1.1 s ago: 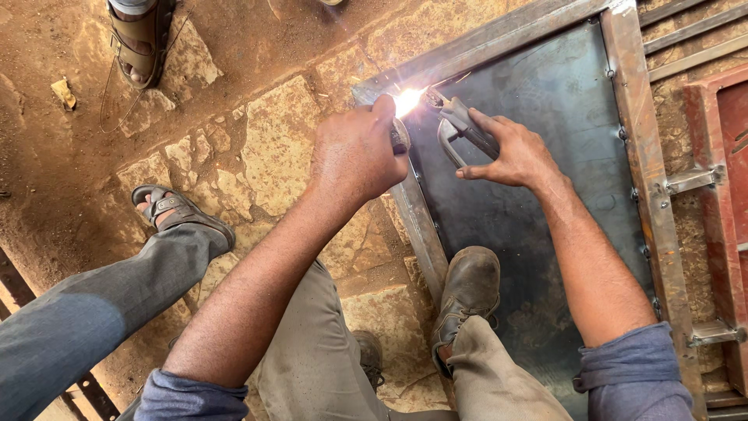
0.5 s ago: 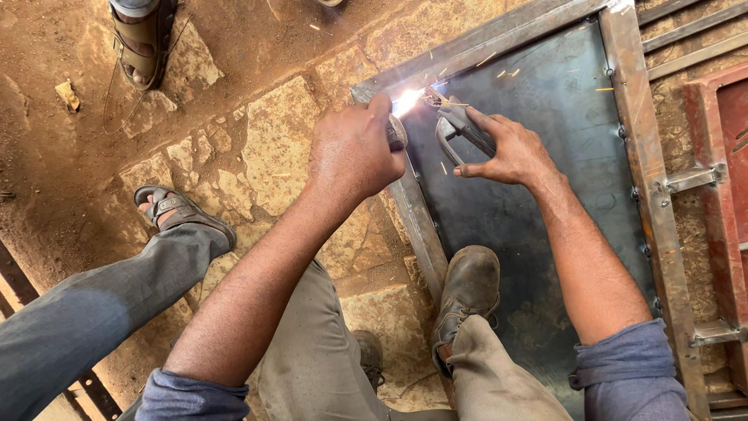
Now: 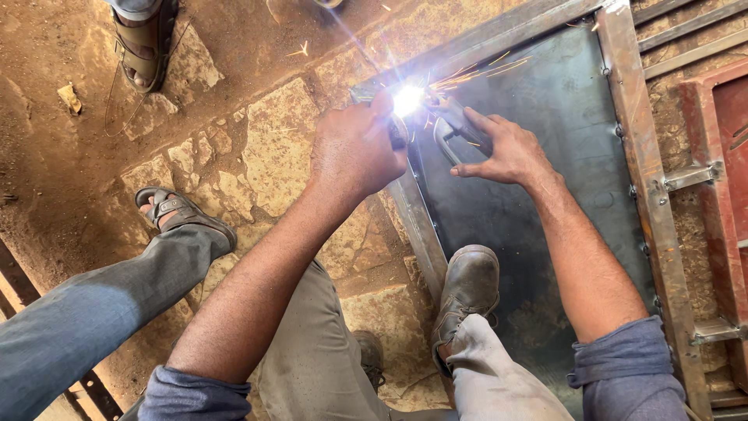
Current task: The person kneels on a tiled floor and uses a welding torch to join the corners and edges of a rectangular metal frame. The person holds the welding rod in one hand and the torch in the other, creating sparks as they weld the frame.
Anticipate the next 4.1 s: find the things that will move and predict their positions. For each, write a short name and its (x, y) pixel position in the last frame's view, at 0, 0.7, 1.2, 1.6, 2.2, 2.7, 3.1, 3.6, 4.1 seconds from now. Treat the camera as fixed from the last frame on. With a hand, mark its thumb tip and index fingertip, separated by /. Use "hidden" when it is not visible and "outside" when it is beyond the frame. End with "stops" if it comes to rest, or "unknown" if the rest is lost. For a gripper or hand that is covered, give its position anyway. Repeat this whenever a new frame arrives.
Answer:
black welding electrode holder: (459, 126) (459, 128) (470, 137) (525, 135) (644, 210) (622, 197) (577, 174) (568, 172) (567, 175)
small metal hammer: (397, 131) (394, 133) (396, 129) (382, 126) (453, 140) (511, 178) (514, 195) (515, 188) (517, 188)
left hand: (396, 142)/(380, 114) (389, 148)/(380, 114) (392, 144)/(382, 124) (380, 137)/(367, 122) (446, 156)/(434, 141) (492, 195)/(483, 172) (501, 218)/(491, 183) (506, 204)/(495, 176) (510, 196)/(505, 167)
right hand: (455, 177)/(471, 108) (455, 176)/(468, 107) (467, 183)/(485, 120) (530, 177)/(537, 116) (617, 262)/(662, 192) (601, 258)/(646, 177) (566, 231)/(589, 156) (558, 225)/(580, 152) (556, 225)/(577, 153)

